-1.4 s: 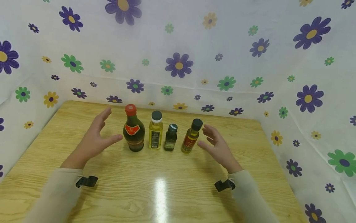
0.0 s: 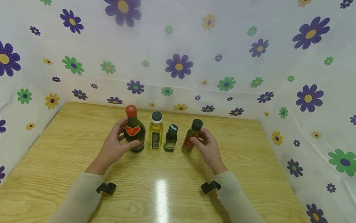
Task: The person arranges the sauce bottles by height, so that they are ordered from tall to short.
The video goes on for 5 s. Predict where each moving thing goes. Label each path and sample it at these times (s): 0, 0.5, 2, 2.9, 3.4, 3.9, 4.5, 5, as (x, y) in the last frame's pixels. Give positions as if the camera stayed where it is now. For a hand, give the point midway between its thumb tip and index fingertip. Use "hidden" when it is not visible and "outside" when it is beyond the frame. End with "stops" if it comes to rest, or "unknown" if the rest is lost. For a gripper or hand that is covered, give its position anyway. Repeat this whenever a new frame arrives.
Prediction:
large dark green bottle with red cap: (135, 132) (134, 132) hidden (134, 132) (130, 130) (129, 127) (127, 120) (129, 116)

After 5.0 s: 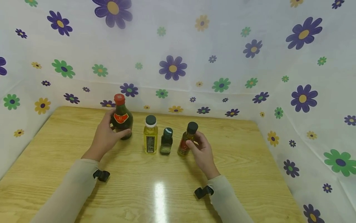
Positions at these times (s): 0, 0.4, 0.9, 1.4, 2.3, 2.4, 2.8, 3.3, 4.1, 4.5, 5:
large dark green bottle with red cap: (122, 120) (122, 117) (126, 115) stops
left hand: (128, 119) (127, 116) (131, 115) (132, 114) (131, 115) (131, 114) (131, 115) (130, 115) (123, 117) (124, 122) (133, 129)

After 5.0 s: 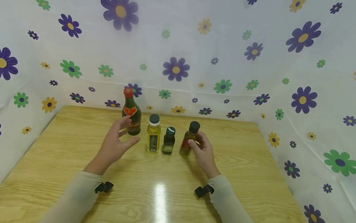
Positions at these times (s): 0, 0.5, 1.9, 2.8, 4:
clear yellow oil bottle with black label: (154, 134) (154, 134) (154, 134) (149, 130) (154, 123)
left hand: (137, 127) (146, 128) (157, 130) (151, 125) (155, 118)

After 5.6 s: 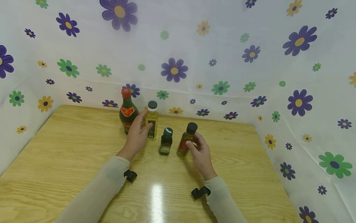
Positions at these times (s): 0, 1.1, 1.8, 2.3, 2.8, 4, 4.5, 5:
oil bottle with red label and black cap: (186, 140) (186, 140) (186, 139) (185, 140) (185, 139) (185, 125) (179, 121) (173, 120)
left hand: (152, 116) (152, 116) (129, 110) (131, 105) (132, 106) (133, 111) stops
right hand: (189, 135) (189, 135) (188, 135) (188, 134) (188, 134) (187, 119) (180, 116) (174, 117)

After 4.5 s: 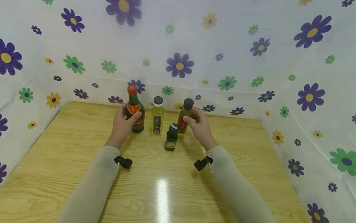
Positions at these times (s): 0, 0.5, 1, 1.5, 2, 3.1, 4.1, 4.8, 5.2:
oil bottle with red label and black cap: (185, 118) (179, 117) (177, 117) (176, 118) stops
right hand: (186, 112) (180, 113) (178, 114) (178, 115) (177, 116) (191, 122) (174, 132) stops

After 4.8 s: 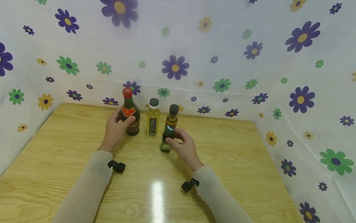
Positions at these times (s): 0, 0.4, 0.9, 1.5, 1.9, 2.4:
small dark green bottle: (167, 139) (167, 140) (171, 142) (185, 136) (192, 131) (189, 129)
right hand: (169, 134) (170, 134) (173, 135) (187, 129) (195, 124) (192, 123)

